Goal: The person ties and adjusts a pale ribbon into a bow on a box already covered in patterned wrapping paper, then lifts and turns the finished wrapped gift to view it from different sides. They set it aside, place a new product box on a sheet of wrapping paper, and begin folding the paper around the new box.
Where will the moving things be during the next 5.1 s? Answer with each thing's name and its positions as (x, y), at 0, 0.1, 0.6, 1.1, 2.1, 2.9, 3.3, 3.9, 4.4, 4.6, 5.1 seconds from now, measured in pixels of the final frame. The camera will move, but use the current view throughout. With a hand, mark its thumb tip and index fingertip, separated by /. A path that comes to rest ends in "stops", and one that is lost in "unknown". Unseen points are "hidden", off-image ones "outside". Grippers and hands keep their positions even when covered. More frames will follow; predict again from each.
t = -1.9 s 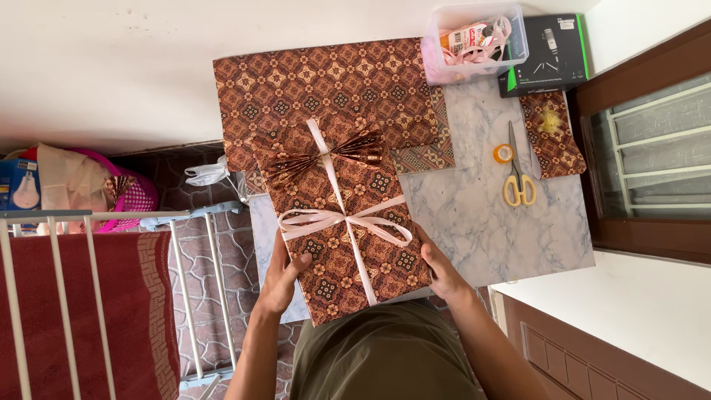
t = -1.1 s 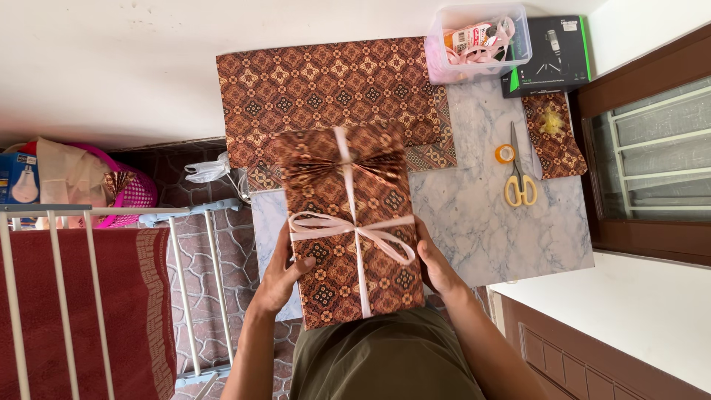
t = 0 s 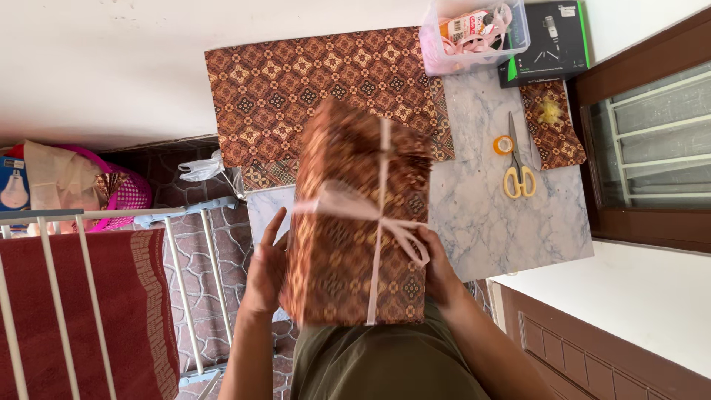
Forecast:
wrapped gift with pale ribbon bow: (361, 217) (360, 206) (365, 194) (364, 207) (438, 222) (446, 220) (446, 218) (429, 235) (446, 229) (439, 238) (318, 254)
left hand: (258, 246)/(287, 210) (251, 247)/(287, 213) (309, 270)/(273, 227) (303, 268)/(279, 230) (363, 238)/(346, 204) (357, 239)/(349, 227) (358, 233)/(353, 218) (347, 226)/(328, 212) (419, 284)/(357, 193) (428, 309)/(347, 206) (283, 303)/(228, 259)
right hand: (413, 244)/(389, 225) (419, 233)/(392, 219) (398, 240)/(380, 223) (491, 214)/(444, 192) (517, 207)/(492, 211) (534, 201)/(505, 201) (531, 200)/(501, 199) (505, 212)/(482, 189) (525, 234)/(482, 167) (518, 247)/(474, 169) (441, 150)/(439, 140)

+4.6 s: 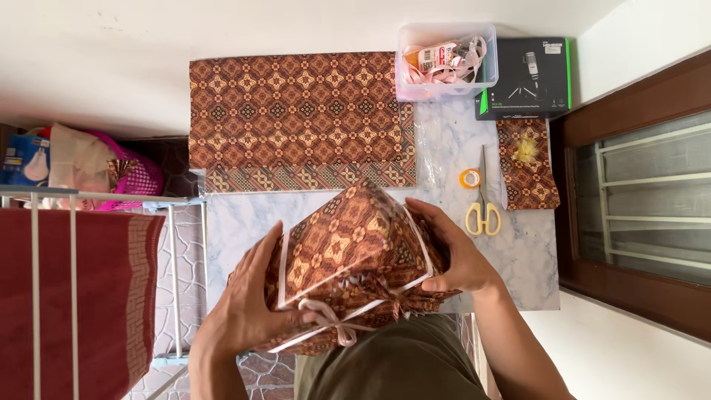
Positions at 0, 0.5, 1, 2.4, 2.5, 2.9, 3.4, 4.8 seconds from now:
wrapped gift with pale ribbon bow: (353, 264) (256, 260) (141, 249) (276, 135) (281, 121) (288, 94) (277, 157) (244, 117)
sheet of brown patterned wrapping paper with white back: (294, 110) (294, 110) (277, 112) (269, 259) stops
left hand: (325, 332)/(276, 219) (206, 301)/(168, 251) (106, 314)/(137, 279) (257, 172)/(278, 172) (267, 156)/(283, 168) (247, 152)/(239, 161) (175, 192)/(205, 184) (183, 182)/(193, 175)
right hand: (422, 287)/(409, 202) (401, 178)/(406, 167) (395, 157)/(396, 164) (345, 205)/(363, 177) (347, 183)/(368, 161) (369, 136)/(376, 118) (382, 200)/(374, 168) (284, 151)/(312, 132)

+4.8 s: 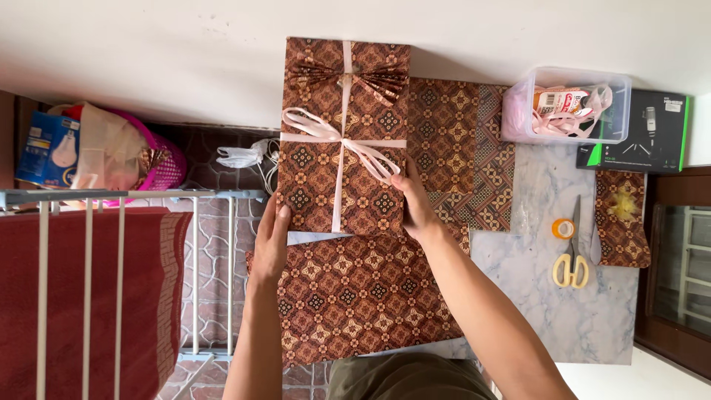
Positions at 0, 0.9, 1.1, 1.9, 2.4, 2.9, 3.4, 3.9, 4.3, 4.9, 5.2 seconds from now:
wrapped gift with pale ribbon bow: (343, 138) (374, 128) (380, 120) (418, 159) (449, 257) (495, 250) (478, 232) (452, 231) (428, 201) (513, 208) (548, 225)
left hand: (282, 208)/(277, 192) (352, 174)/(309, 182) (348, 177)/(306, 176) (296, 232)/(288, 190) (368, 212)/(351, 148) (415, 268)/(393, 224) (374, 252)/(381, 221) (366, 270)/(400, 240) (358, 259)/(341, 227) (384, 286)/(372, 251) (404, 281)/(391, 244)
right hand: (389, 182)/(400, 155) (452, 189)/(458, 165) (459, 182)/(459, 150) (539, 233)/(519, 186) (556, 254)/(516, 183) (551, 247)/(540, 205) (542, 345)/(534, 243) (419, 354)/(489, 281) (504, 277)/(510, 213) (512, 266)/(476, 228) (539, 293)/(502, 244)

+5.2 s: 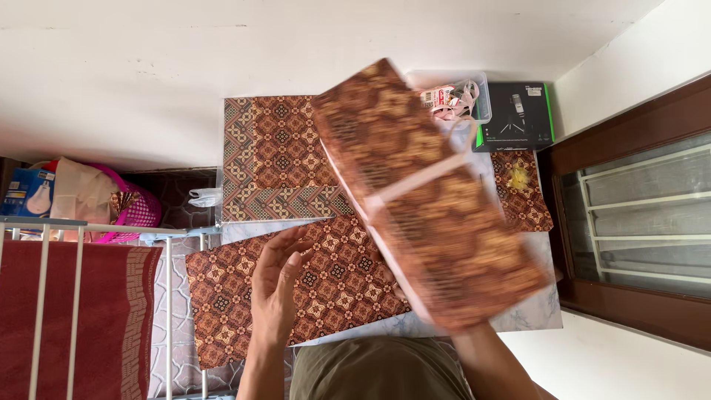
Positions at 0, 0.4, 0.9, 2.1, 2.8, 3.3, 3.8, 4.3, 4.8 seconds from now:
wrapped gift with pale ribbon bow: (425, 197) (364, 217) (359, 227) (292, 183) (296, 123) (292, 124) (281, 116) stops
sheet of brown patterned wrapping paper with white back: (302, 289) (302, 289) (302, 289) (302, 289) (302, 289) (302, 289) (302, 289) (366, 287) (397, 291)
left hand: (296, 255)/(294, 229) (303, 247)/(291, 207) (315, 262)/(290, 220) (312, 248)/(283, 235) (244, 198)/(213, 176) (250, 196)/(213, 177) (333, 276)/(330, 248) (396, 283)/(360, 260) (441, 305)/(412, 275)
right hand: (433, 260)/(408, 226) (427, 255)/(409, 226) (443, 227)/(422, 200) (355, 257)/(370, 225) (372, 138)/(375, 129) (370, 139)/(375, 135) (440, 272)/(447, 259) (499, 269)/(509, 251) (505, 280)/(517, 253)

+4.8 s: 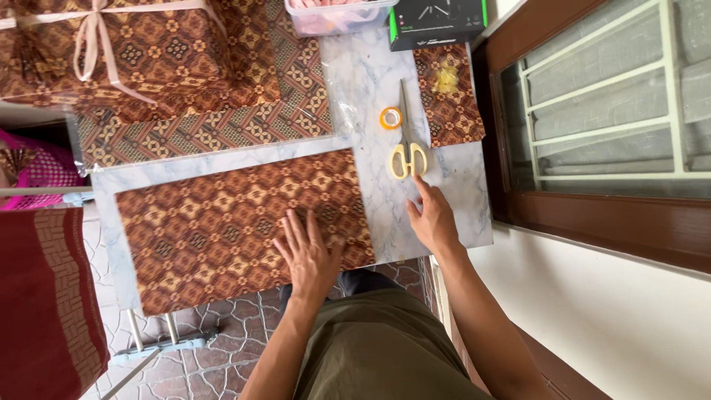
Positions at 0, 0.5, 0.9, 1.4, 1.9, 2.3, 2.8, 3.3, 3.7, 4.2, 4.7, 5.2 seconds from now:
sheet of brown patterned wrapping paper with white back: (247, 230) (249, 231) (250, 232) (250, 232) (250, 232) (250, 232) (237, 231) (211, 237) (173, 251) (186, 279) (182, 297) (195, 262)
black and green microphone box: (439, 19) (439, 19) (439, 19) outside outside (460, 37) (431, 152) (401, 157) (373, 163) (344, 171) (254, 240) (256, 227)
left hand: (341, 240)/(306, 213) (321, 247)/(297, 221) (329, 237)/(296, 208) (324, 238)/(295, 205) (322, 242)/(295, 209) (335, 233)/(305, 207) (359, 222)/(340, 182) (321, 242)/(314, 215) (263, 275)/(261, 267) (233, 354)/(228, 356) outside (184, 366)/(192, 357)
right hand: (407, 204)/(416, 173) (398, 174)/(400, 163) (437, 47)/(432, 55) (435, 17)/(428, 33) (435, 14)/(434, 27) (463, 81)/(481, 78) (449, 190)/(452, 189) (428, 190)/(425, 187) (404, 193)/(397, 195) (369, 228)/(370, 199) (271, 280)/(273, 267) (262, 272)/(272, 261)

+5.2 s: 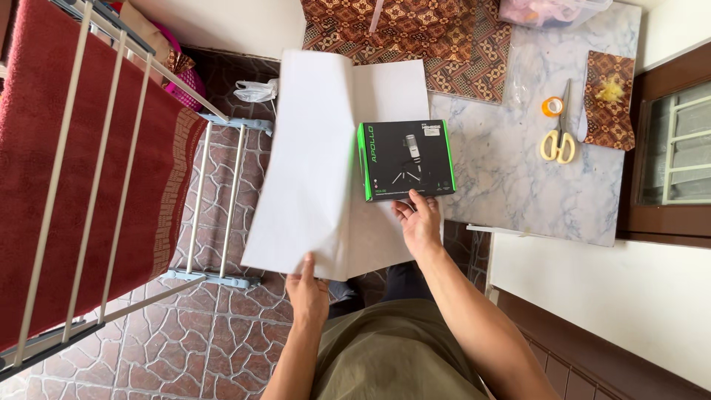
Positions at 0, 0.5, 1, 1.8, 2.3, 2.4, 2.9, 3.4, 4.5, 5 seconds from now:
sheet of brown patterned wrapping paper with white back: (347, 169) (351, 169) (335, 172) (328, 173) (376, 163) (390, 158) (406, 159) (393, 156) (374, 163) (417, 151)
black and green microphone box: (405, 160) (365, 162) (359, 156) (344, 159) (403, 148) (423, 146) (442, 149) (426, 147) (390, 148) (391, 145)
left hand: (307, 254)/(309, 252) (313, 257)/(316, 248) (291, 267)/(296, 260) (291, 268)/(303, 263) (284, 260)/(289, 251) (281, 255)/(282, 242) (322, 217)/(312, 210) (316, 219)/(306, 211) (304, 233)/(291, 221) (393, 213)/(385, 178)
right hand: (412, 194)/(416, 190) (375, 198)/(380, 200) (366, 188)/(371, 190) (416, 174)/(442, 166) (476, 163)/(488, 168) (487, 162)/(500, 164) (458, 182)/(474, 139) (442, 186)/(453, 136) (414, 177)/(440, 146) (414, 177)/(439, 145)

